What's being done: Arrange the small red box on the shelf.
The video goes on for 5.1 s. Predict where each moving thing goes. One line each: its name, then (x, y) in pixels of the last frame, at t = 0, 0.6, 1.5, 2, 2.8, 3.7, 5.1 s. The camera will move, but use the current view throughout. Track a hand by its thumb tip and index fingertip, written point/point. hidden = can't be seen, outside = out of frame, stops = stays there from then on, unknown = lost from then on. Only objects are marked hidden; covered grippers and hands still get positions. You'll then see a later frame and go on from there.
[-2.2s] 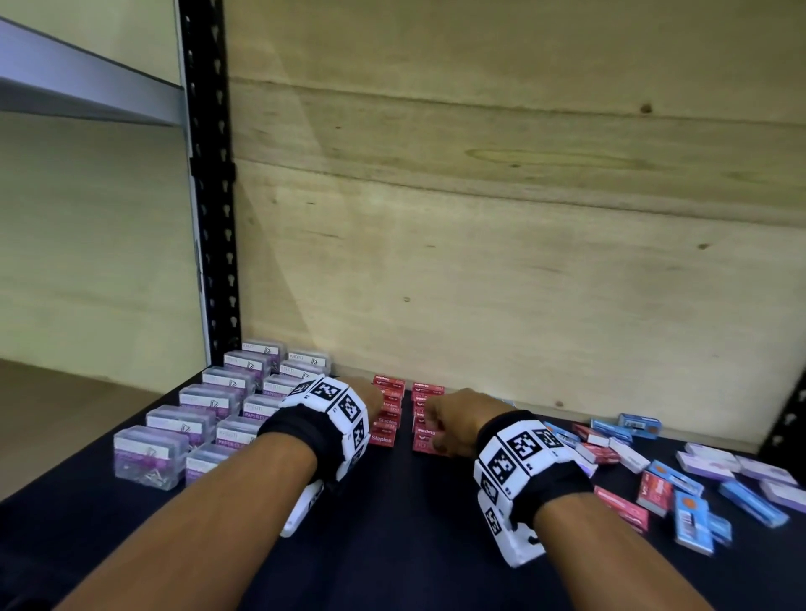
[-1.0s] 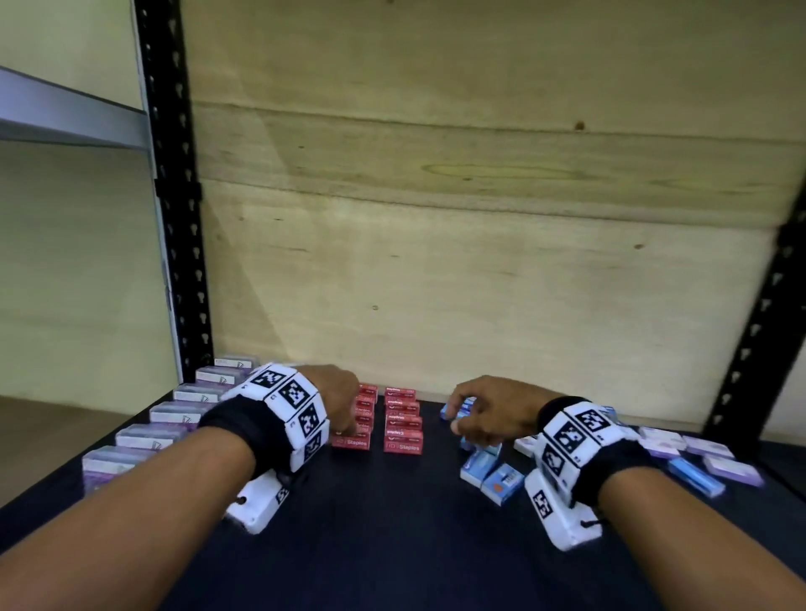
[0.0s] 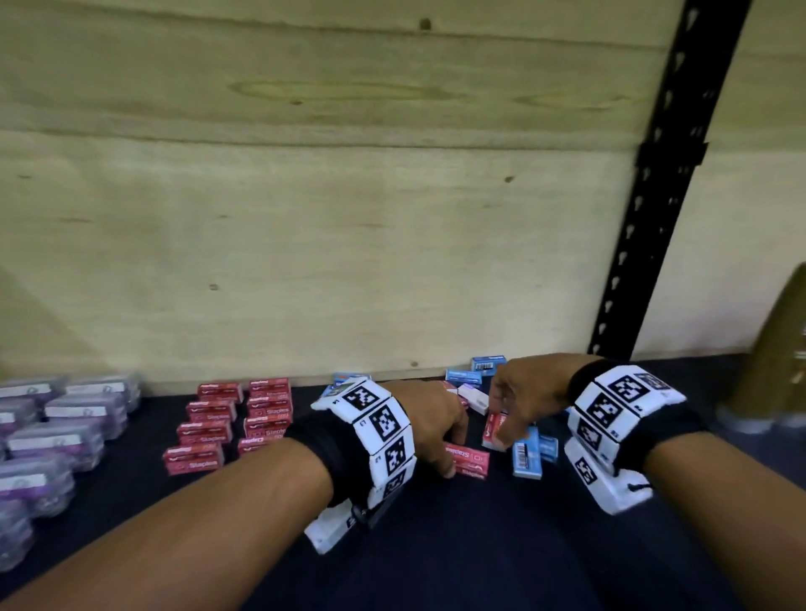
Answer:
small red staple box: (467, 461) (425, 451) (86, 550) (127, 551) (152, 511) (173, 496) hidden
small red staple box: (496, 431) (476, 432) (281, 477) (293, 484) (250, 492) (248, 484) hidden
left hand: (460, 470)/(461, 440) (422, 444)/(431, 421) (116, 522)/(167, 499) (158, 534)/(187, 516) (128, 515)/(136, 493) (141, 501)/(150, 468) (435, 407)/(409, 393)
right hand: (494, 445)/(498, 419) (475, 458)/(485, 426) (283, 524)/(266, 472) (297, 482)/(289, 467) (253, 502)/(259, 477) (247, 499)/(257, 460) (461, 387)/(449, 364)

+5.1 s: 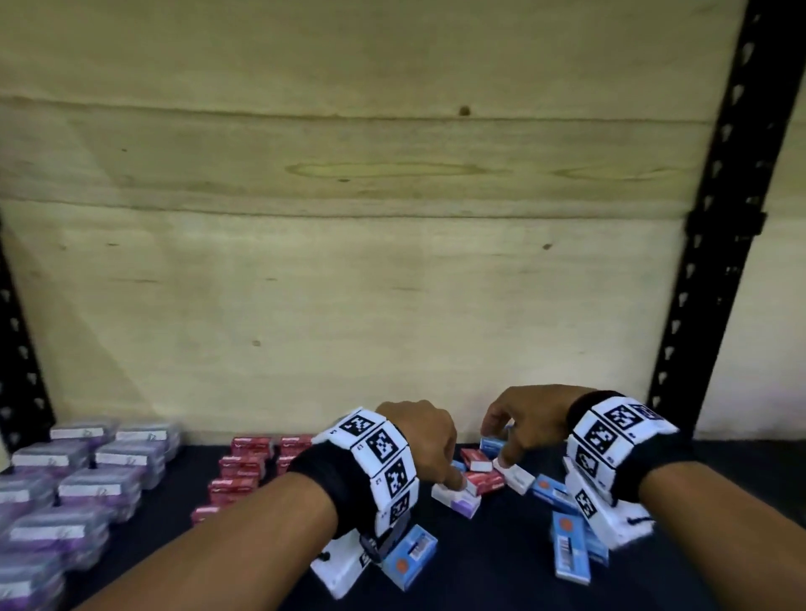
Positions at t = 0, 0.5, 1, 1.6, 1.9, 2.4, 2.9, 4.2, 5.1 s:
small red staple box: (485, 481) (484, 481) (486, 479) (451, 467) (373, 514) outside outside (197, 595) (227, 573)
small red staple box: (475, 460) (477, 460) (480, 459) (504, 436) (438, 466) (317, 587) (310, 597) (298, 579) (289, 570)
left hand: (468, 485)/(441, 463) (478, 493)/(450, 473) (480, 491)/(458, 472) (435, 475)/(429, 456) (343, 520)/(345, 498) outside outside outside/(148, 599) outside/(173, 577)
right hand: (497, 461)/(484, 433) (492, 468)/(468, 437) (498, 470)/(470, 437) (520, 457)/(489, 418) (471, 496)/(415, 456) (315, 594)/(261, 587) outside/(287, 588) (288, 610)/(301, 596) (269, 601)/(278, 579)

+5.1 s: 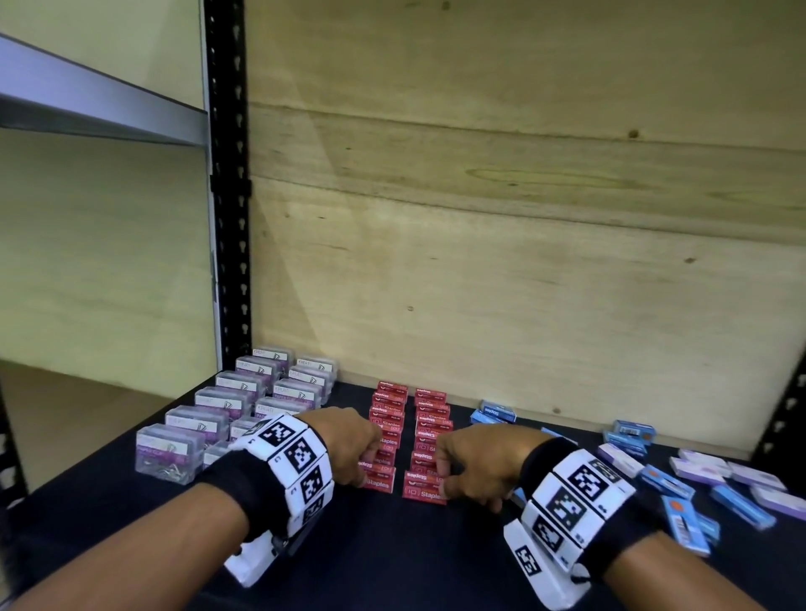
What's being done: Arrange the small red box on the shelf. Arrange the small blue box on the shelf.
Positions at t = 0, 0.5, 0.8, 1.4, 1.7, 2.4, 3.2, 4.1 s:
small blue staple box: (497, 411) (497, 411) (497, 411) (506, 410) (512, 416) (519, 417) (524, 416) hidden
small white and purple box: (569, 465) (569, 465) (569, 465) (569, 465) (569, 465) (569, 465) (569, 465) (598, 472)
small white and purple box: (620, 459) (620, 459) (620, 459) (620, 459) (620, 459) (620, 459) (620, 459) (650, 449)
left hand: (366, 480)/(368, 458) (422, 429)/(404, 419) (473, 402)/(465, 393) (501, 412)/(499, 402) (509, 407)/(510, 404) (515, 408)/(542, 410) (527, 407)/(532, 390) (598, 474)/(591, 455)
right hand: (440, 488)/(441, 478) (497, 450)/(499, 449) (557, 425)/(557, 418) (547, 441)/(553, 431) (550, 425)/(560, 437) (574, 432)/(579, 430) (570, 427)/(575, 415) (668, 460)/(675, 448)

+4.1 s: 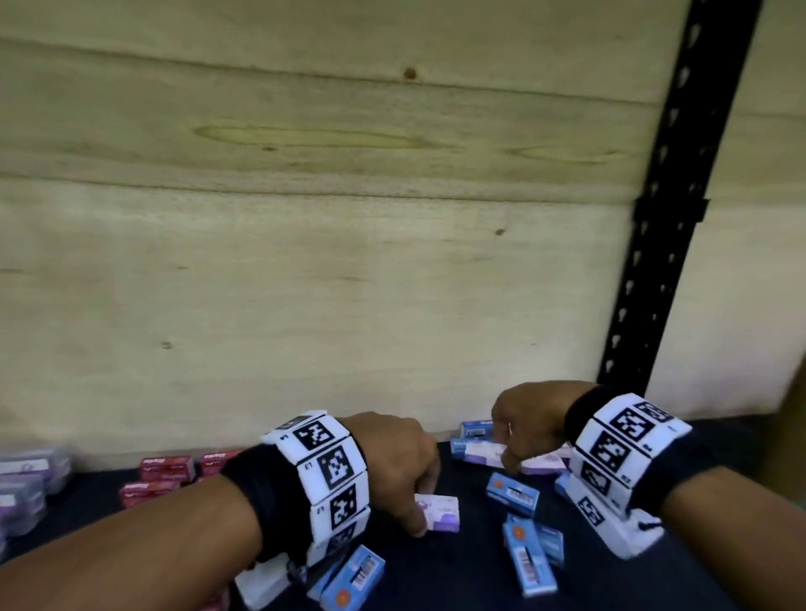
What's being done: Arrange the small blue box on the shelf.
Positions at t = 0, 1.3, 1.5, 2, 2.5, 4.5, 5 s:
small white and purple box: (436, 513) (652, 608) stops
small white and purple box: (494, 455) (700, 558) (683, 551) hidden hidden hidden hidden
small blue staple box: (312, 476) (312, 476) (314, 477) (319, 479) (318, 479) (357, 481) (354, 484)
small blue staple box: (513, 493) (513, 493) (513, 493) (519, 497) (500, 490) (411, 475) (408, 474)
left hand: (430, 525)/(425, 494) (633, 610)/(581, 553) (509, 520)/(483, 488) (296, 489)/(316, 468) (300, 475)/(308, 462) (333, 473)/(336, 463) unknown
right hand: (508, 469)/(516, 447) (690, 554)/(696, 519) (590, 484)/(583, 458) (490, 498)/(506, 471) (495, 505)/(483, 472) (418, 471)/(421, 455) (416, 471)/(419, 457)

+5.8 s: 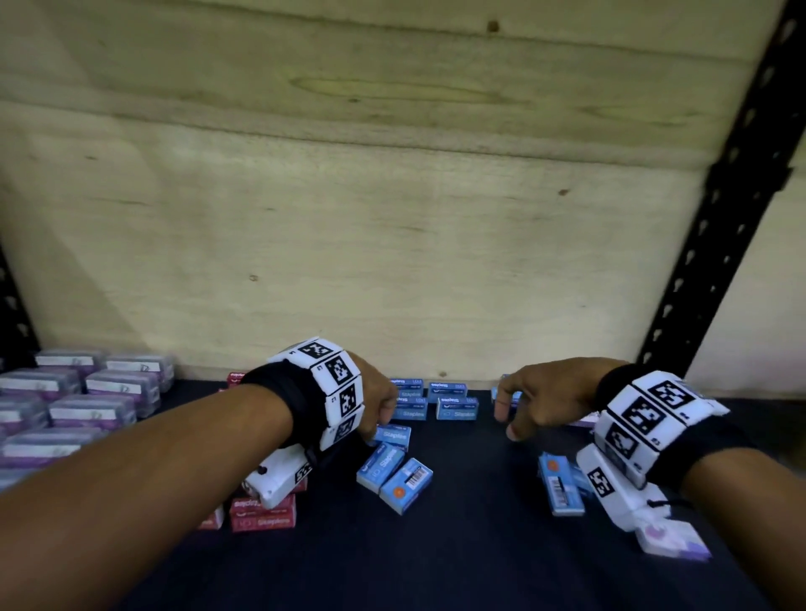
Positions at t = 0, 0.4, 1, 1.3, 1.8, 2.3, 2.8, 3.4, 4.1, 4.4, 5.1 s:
small blue staple box: (392, 436) (391, 435) (392, 439) (393, 441) (392, 440) (405, 429) (407, 429) stops
small blue staple box: (560, 485) (563, 487) (512, 462) (502, 461) (491, 451) (478, 428) (465, 428) (460, 425) (454, 429) (458, 427) hidden
left hand: (376, 438)/(385, 418) (373, 441)/(368, 418) (375, 450)/(366, 425) (374, 451)/(369, 428) (376, 439)/(374, 418) (399, 430)/(397, 406) (400, 430)/(400, 407) (403, 426)/(402, 407) (409, 431)/(404, 410) (408, 429)/(404, 405) (376, 450)/(367, 425)
right hand: (507, 440)/(501, 424) (565, 500)/(541, 458) (493, 441)/(489, 433) (505, 435)/(481, 437) (497, 458)/(485, 447) (484, 435)/(486, 418) (464, 434)/(471, 421) (461, 432)/(465, 418) (455, 424)/(453, 416) (460, 425)/(460, 417) (442, 475)/(427, 450)

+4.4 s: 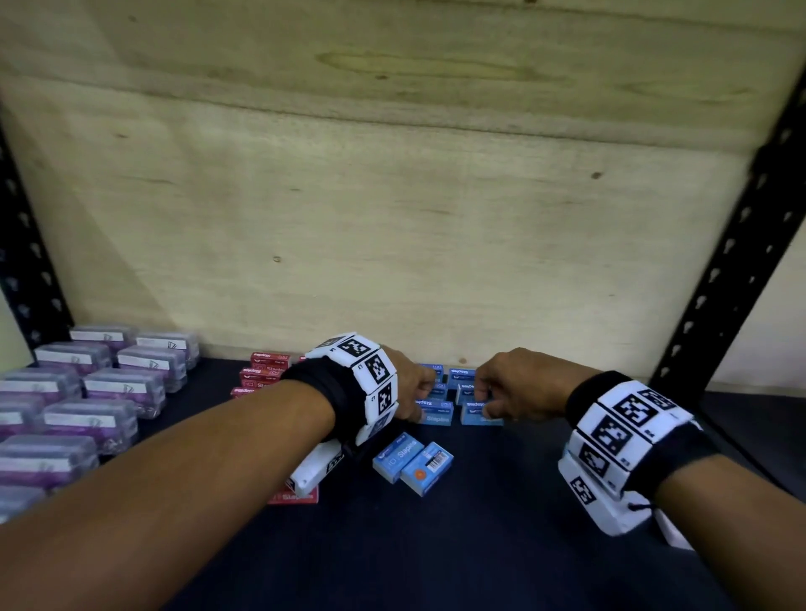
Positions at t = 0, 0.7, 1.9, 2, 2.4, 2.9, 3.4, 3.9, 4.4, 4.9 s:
small blue staple box: (398, 456) (398, 456) (419, 464) (418, 464) (421, 453) (427, 435) (430, 436) hidden hidden hidden
small blue staple box: (427, 467) (427, 467) (486, 454) (483, 453) (490, 448) (491, 434) (493, 436) hidden hidden hidden
small blue staple box: (599, 472) (599, 472) (599, 472) (599, 472) (599, 472) (599, 472) (599, 472) (614, 466) (621, 466) (588, 504)
small blue staple box: (653, 445) (653, 445) (653, 445) (653, 445) (653, 445) (653, 445) (653, 445) (644, 440) (636, 437) (627, 458)
left hand: (429, 413)/(425, 390) (397, 433)/(388, 408) (413, 465)/(412, 441) (411, 466)/(407, 443) (411, 454)/(409, 433) (418, 435)/(405, 416) (474, 417)/(459, 394) (586, 458)/(577, 431) (584, 470)/(569, 443) (542, 489)/(535, 465)
right hand: (481, 411)/(481, 403) (463, 460)/(448, 435) (497, 450)/(505, 461) (493, 453)/(487, 454) (502, 443)/(511, 452) (505, 429)/(512, 436) (582, 405)/(574, 399) (634, 435)/(648, 426) (645, 455)/(658, 445) (643, 472)/(645, 455)

